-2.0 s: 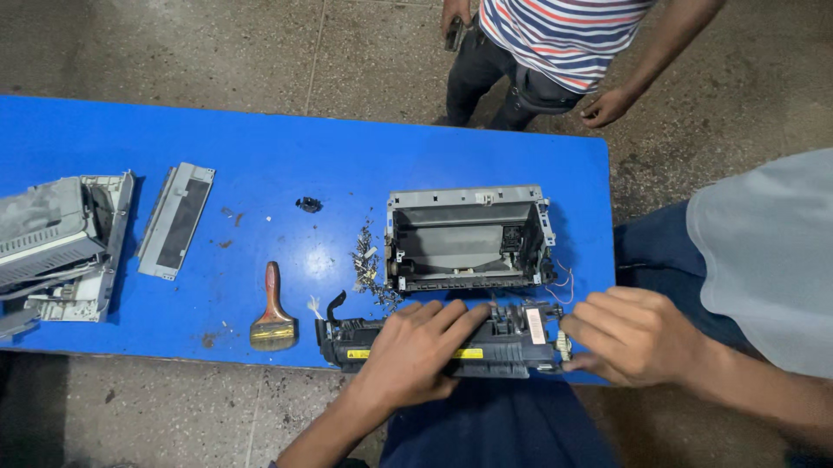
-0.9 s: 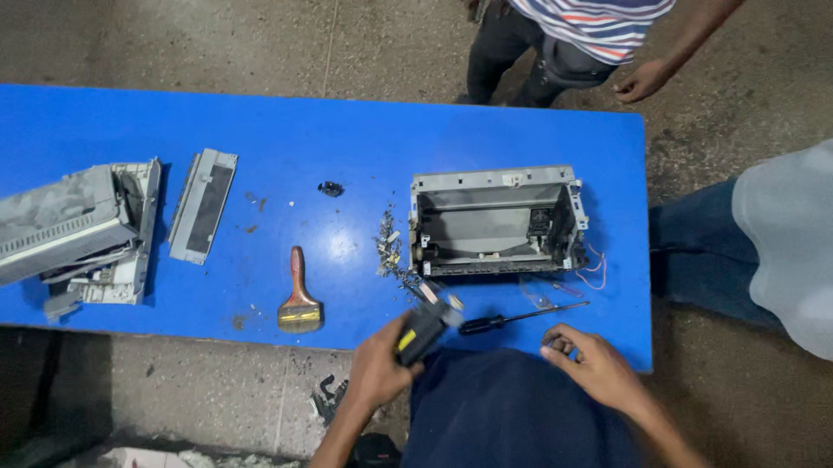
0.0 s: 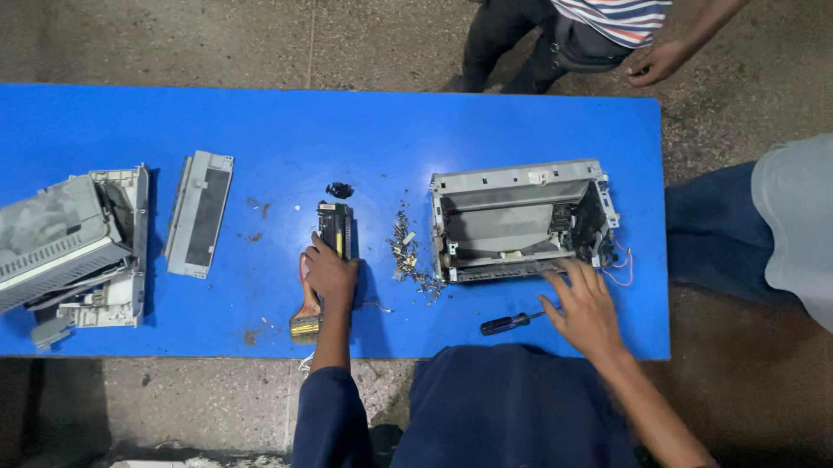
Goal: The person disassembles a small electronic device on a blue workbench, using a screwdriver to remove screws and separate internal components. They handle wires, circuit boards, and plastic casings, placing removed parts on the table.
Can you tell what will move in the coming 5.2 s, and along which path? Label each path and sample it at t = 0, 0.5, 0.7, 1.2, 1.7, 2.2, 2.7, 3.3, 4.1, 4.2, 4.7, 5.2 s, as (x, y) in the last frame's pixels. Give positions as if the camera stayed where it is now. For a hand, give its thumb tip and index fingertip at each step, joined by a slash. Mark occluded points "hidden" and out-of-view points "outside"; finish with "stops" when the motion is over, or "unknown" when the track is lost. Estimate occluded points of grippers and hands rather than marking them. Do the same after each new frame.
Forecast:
grey metal printer chassis: (521, 222) (505, 219) (514, 217) (525, 205) (526, 195) (529, 200) (524, 234) (516, 231) (524, 221) (518, 225) (516, 214) (509, 221)
left hand: (359, 261)/(312, 235) (355, 265)/(322, 247) (353, 261)/(316, 246) (353, 262)/(315, 251) (355, 264)/(319, 257) (354, 261)/(321, 258) (353, 261)/(316, 254) (452, 236)/(413, 218) (446, 243)/(427, 220) (452, 244)/(426, 222) (443, 219)/(422, 195) (419, 253)/(421, 254)
right hand: (540, 300)/(545, 273) (510, 271)/(495, 258) (513, 271)/(500, 256) (535, 226)/(521, 204) (534, 206)/(520, 181) (534, 218)/(525, 185) (533, 288)/(528, 280) (539, 288)/(542, 265) (594, 211)/(612, 180) (590, 204)/(604, 182) (602, 193)/(604, 190) (523, 275)/(507, 261)

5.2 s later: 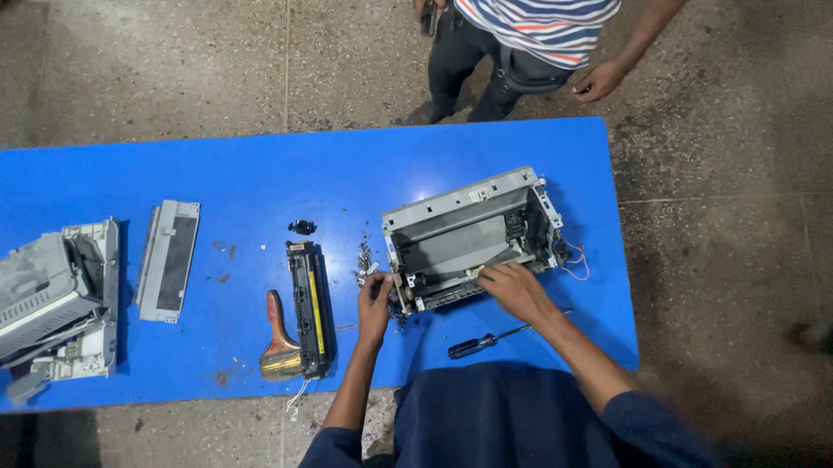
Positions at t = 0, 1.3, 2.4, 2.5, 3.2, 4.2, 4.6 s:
grey metal printer chassis: (471, 242) (473, 264) (479, 191) (475, 192) (492, 235) (456, 209) (477, 222)
left hand: (390, 277)/(394, 278) (492, 368)/(447, 312) (430, 243)/(426, 241) (414, 237)/(413, 235) (433, 281)/(430, 271) (398, 252)/(377, 228) (434, 268)/(406, 240)
right hand: (491, 293)/(475, 280) (549, 280)/(525, 257) (532, 122)/(521, 134) (533, 132)/(521, 140) (557, 185)/(545, 185) (464, 362)/(450, 336) (502, 337)/(494, 316)

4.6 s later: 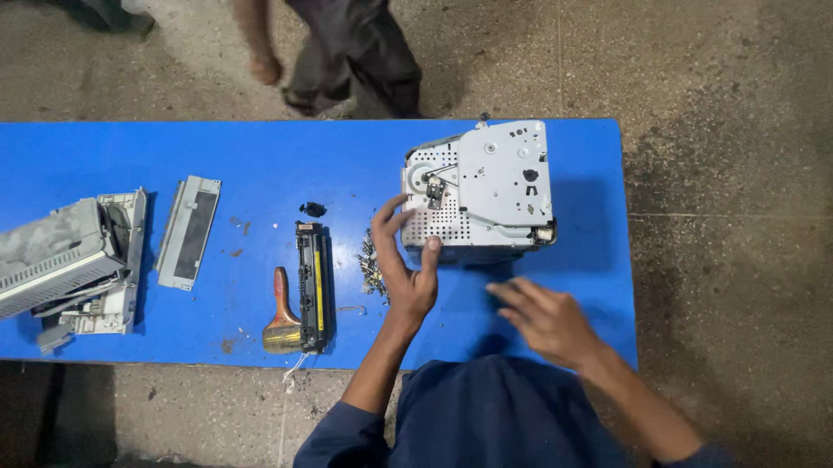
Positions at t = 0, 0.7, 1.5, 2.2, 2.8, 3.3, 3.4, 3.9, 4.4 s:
grey metal printer chassis: (478, 191) (486, 191) (482, 192) (477, 201) (481, 193) (497, 190) (491, 189) (497, 198) (493, 197)
black-handled screwdriver: (505, 296) (553, 177) (543, 155) (505, 212) (585, 205) (708, 283) (709, 259) hidden hidden
left hand: (433, 234)/(408, 207) (461, 226)/(524, 197) (471, 226)/(515, 197) (506, 240)/(512, 222) (502, 225)/(509, 214) (456, 182)/(453, 164) (483, 191)/(520, 200) (503, 204)/(541, 220) (518, 225)/(539, 218)
right hand: (503, 315)/(496, 293) (582, 109)/(634, 49) (547, 112)/(604, 48) (543, 187)/(553, 151) (707, 203)/(700, 171) (820, 330)/(782, 303) outside/(771, 275) (717, 143)/(660, 112) (646, 125)/(652, 89)

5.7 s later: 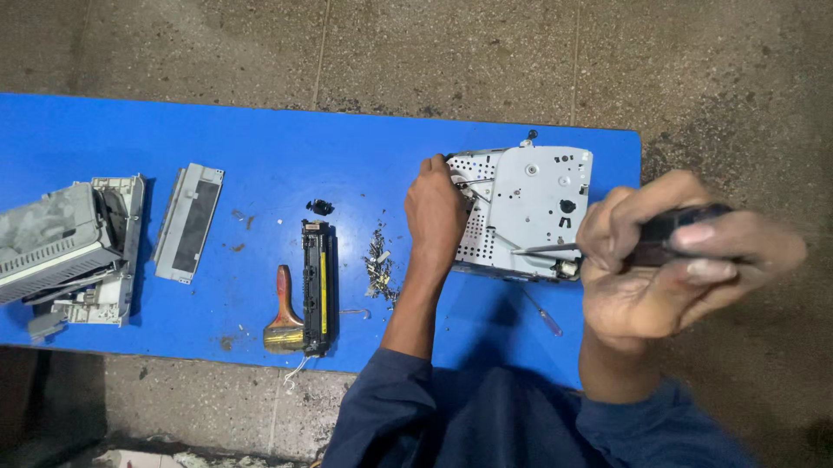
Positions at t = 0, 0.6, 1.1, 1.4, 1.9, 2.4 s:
black-handled screwdriver: (617, 243) (598, 220) (624, 249) (624, 246) (603, 206) (657, 281)
left hand: (445, 189)/(443, 172) (443, 167)/(441, 163) (439, 181)/(438, 174) (441, 180)/(438, 174) stops
right hand: (705, 239)/(678, 216) (681, 205)/(635, 209) (747, 298)/(679, 267) (694, 261)/(668, 305) (676, 202)/(611, 230) (753, 306)/(705, 270)

